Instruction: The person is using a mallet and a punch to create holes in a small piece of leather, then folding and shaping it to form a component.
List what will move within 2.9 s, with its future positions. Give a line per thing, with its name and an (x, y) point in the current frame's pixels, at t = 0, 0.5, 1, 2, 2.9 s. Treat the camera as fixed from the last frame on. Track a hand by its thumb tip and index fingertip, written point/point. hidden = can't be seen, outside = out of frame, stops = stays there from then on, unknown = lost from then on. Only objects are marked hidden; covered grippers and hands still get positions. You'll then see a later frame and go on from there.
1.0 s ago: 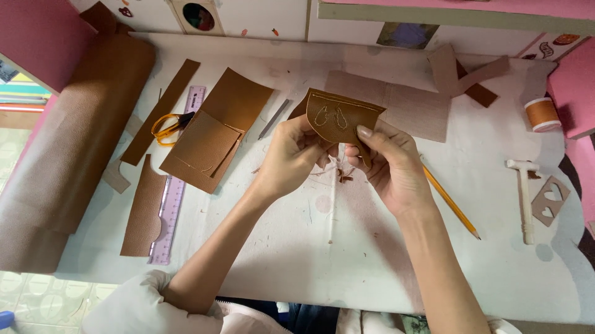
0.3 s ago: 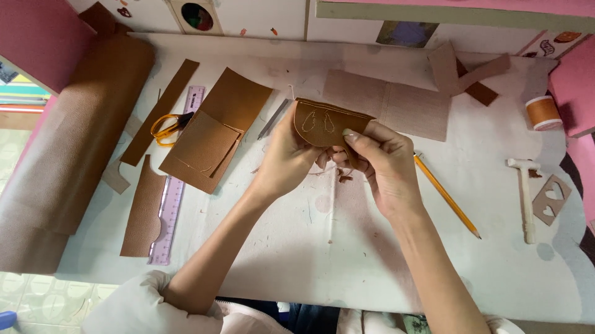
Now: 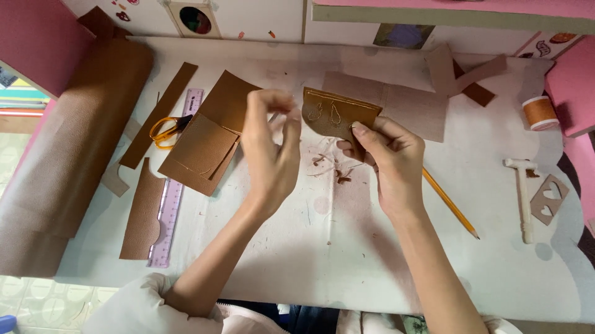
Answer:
small brown leather piece with decorative stitching: (340, 115) (342, 128) (386, 100) (340, 112) (330, 124)
sewing needle with light thread: (277, 115) (284, 114) (291, 113) (348, 133) (329, 131)
left hand: (292, 121)/(294, 98) (339, 133)/(339, 139) (287, 110)/(302, 110) (334, 144)/(339, 138) (334, 137)/(314, 133)
right hand: (354, 129)/(351, 123) (338, 145)/(334, 139) (400, 111)/(397, 118) (360, 121)/(356, 124) (342, 134)/(343, 135)

